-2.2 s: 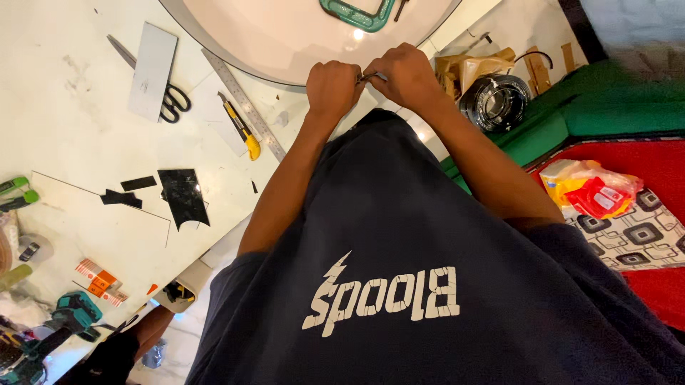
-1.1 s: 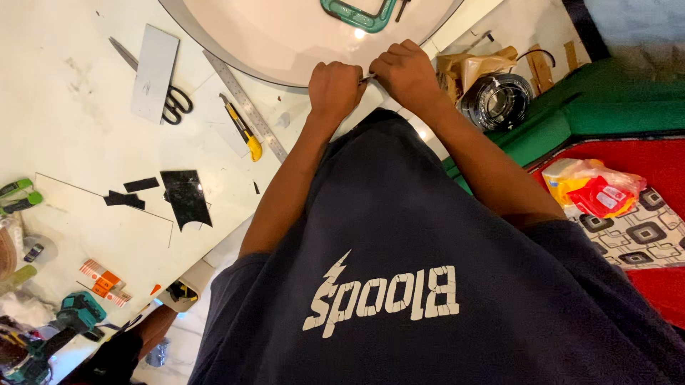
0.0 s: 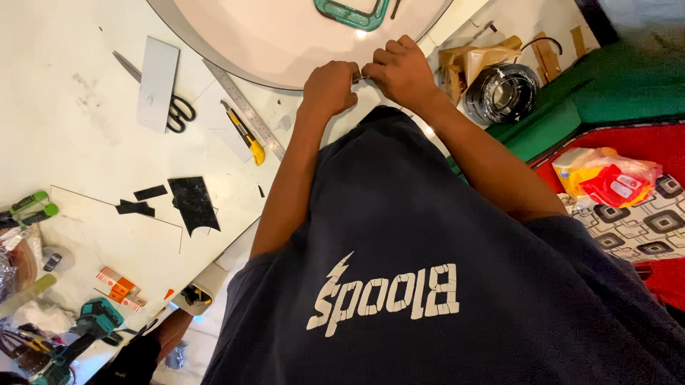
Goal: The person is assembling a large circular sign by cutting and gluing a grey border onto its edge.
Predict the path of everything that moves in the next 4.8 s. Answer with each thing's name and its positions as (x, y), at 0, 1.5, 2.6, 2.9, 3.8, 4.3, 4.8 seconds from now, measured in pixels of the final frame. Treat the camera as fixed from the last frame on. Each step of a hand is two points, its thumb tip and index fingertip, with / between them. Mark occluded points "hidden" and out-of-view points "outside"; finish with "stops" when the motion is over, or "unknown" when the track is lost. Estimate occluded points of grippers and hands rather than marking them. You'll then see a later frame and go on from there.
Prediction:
left hand: (349, 95)/(351, 83) (364, 80)/(350, 88) (337, 88)/(345, 92) (334, 90)/(344, 93) (359, 80)/(351, 90) (367, 78)/(353, 84) (366, 81)/(355, 82)
right hand: (369, 70)/(371, 73) (373, 74)/(370, 66) (374, 71)/(377, 75) (376, 74)/(378, 77) (383, 70)/(377, 72) (359, 21)/(358, 22) outside

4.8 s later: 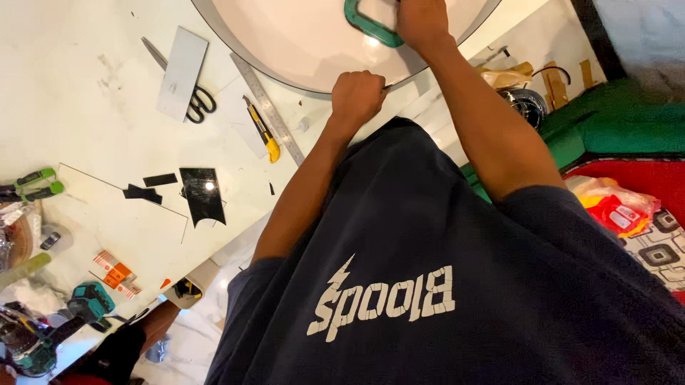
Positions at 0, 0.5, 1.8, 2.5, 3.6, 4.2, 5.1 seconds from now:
green C-clamp: (375, 21) (384, 62) (396, 108) (391, 110) stops
left hand: (384, 91)/(373, 91) (382, 92)/(371, 98) (375, 97)/(370, 100) (379, 93)/(379, 65) (372, 89)/(371, 79) (367, 92)/(370, 84) (391, 96)/(385, 71)
right hand: (395, 4)/(397, 11) (418, 33)/(420, 43) (391, 108)/(381, 109) (386, 109)/(389, 118) stops

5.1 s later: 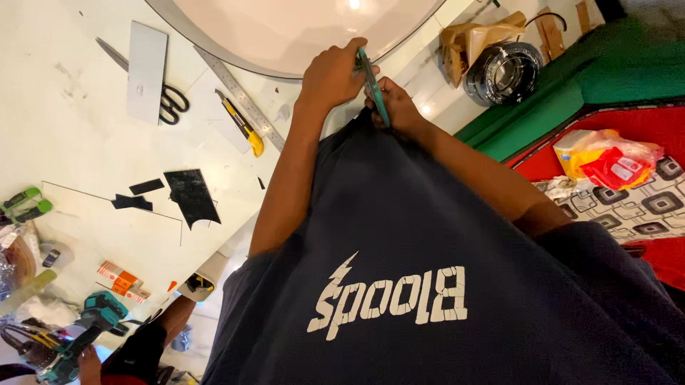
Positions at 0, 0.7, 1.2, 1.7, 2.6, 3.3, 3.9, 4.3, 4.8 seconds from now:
green C-clamp: (374, 86) (370, 86) (371, 87) (371, 86) (362, 94) (362, 85) (372, 86) stops
left hand: (373, 72)/(365, 44) (374, 66)/(354, 58) (375, 65)/(354, 59) (377, 66)/(354, 59) (362, 85)/(370, 56) (353, 68)/(352, 32) (358, 66)/(349, 45) (356, 56)/(348, 48) (342, 69)/(344, 49)
right hand: (372, 85)/(375, 95) (371, 86)/(373, 97) (371, 85)/(373, 97) (363, 94)/(372, 98) (393, 133)/(372, 134) (388, 114)/(364, 130) (393, 106)/(375, 117) (391, 111)/(375, 123) (384, 133)/(384, 129)

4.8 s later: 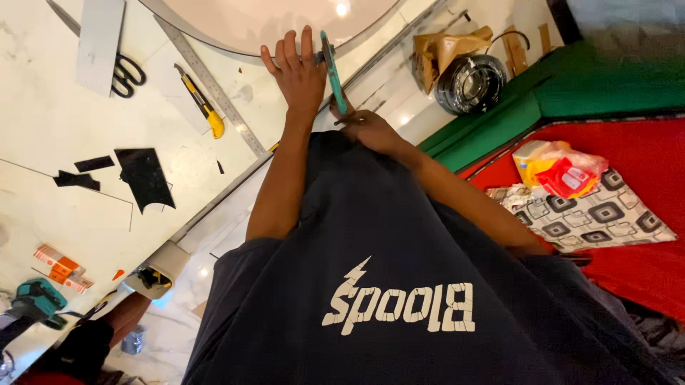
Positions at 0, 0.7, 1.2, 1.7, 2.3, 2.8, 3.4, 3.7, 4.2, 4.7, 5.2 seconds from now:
left hand: (304, 52)/(304, 29) (304, 55)/(307, 34) (308, 51)/(307, 31) (310, 55)/(305, 31) (306, 52)/(306, 31) (307, 53)/(306, 31) (306, 38)/(306, 32) (315, 44)/(309, 37) (312, 42)/(307, 31) (316, 44)/(309, 34) (318, 49)/(310, 41)
right hand: (344, 122)/(345, 119) (339, 121)/(363, 133) (382, 37)/(351, 13) (380, 34)/(356, 34) (375, 39)/(351, 31) (347, 49)/(356, 41) (353, 43)/(359, 42) (349, 41)/(354, 42) (348, 40)/(356, 39) (351, 43)/(357, 40) (349, 43)/(351, 43)

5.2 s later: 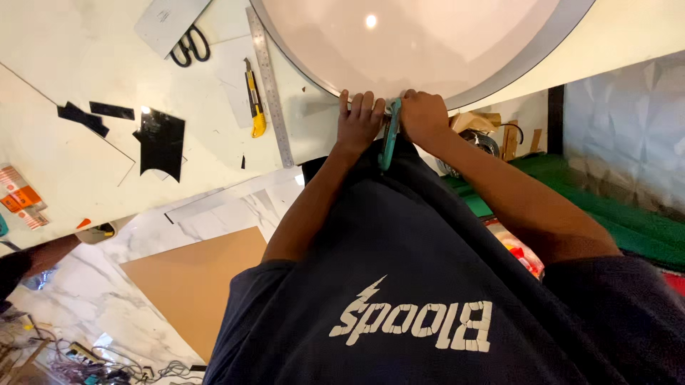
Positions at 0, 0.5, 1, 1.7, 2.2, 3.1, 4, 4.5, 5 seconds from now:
left hand: (380, 107)/(379, 101) (379, 107)/(379, 103) (381, 106)/(380, 104) (379, 105)/(378, 99) (385, 111)/(385, 115) (382, 114)/(371, 122) (387, 118)/(372, 88) stops
right hand: (406, 112)/(408, 112) (403, 113)/(403, 111) (406, 110)/(408, 119) (405, 111)/(408, 115) (400, 119)/(400, 121) (400, 129)/(407, 135) (412, 120)/(395, 114) (407, 121)/(397, 111) (407, 117)/(402, 112)

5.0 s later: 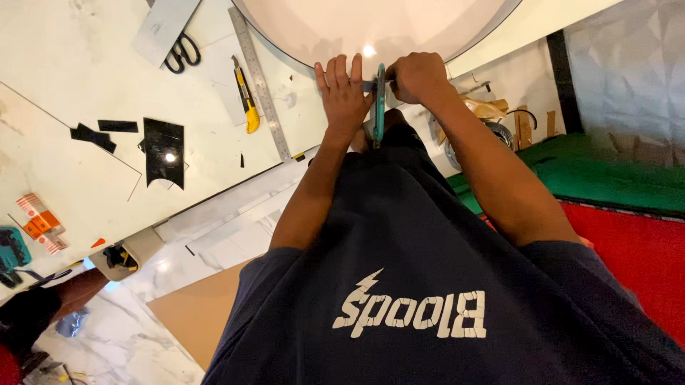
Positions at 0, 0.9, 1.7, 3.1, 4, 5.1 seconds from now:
green C-clamp: (380, 103) (380, 103) (380, 103) (333, 104) (330, 99) (330, 99)
large circular sign with grey border: (372, 28) (372, 28) (377, 35) (434, 41) (439, 17) (439, 17)
left hand: (361, 80)/(356, 57) (367, 86)/(352, 54) (321, 69)/(283, 54) (323, 63)/(327, 59) (318, 100)/(328, 102) (368, 124)/(349, 93)
right hand: (397, 87)/(392, 84) (418, 79)/(403, 59) (457, 54)/(454, 47) (367, 95)/(350, 73) (370, 100)/(359, 75) (377, 95)/(367, 97)

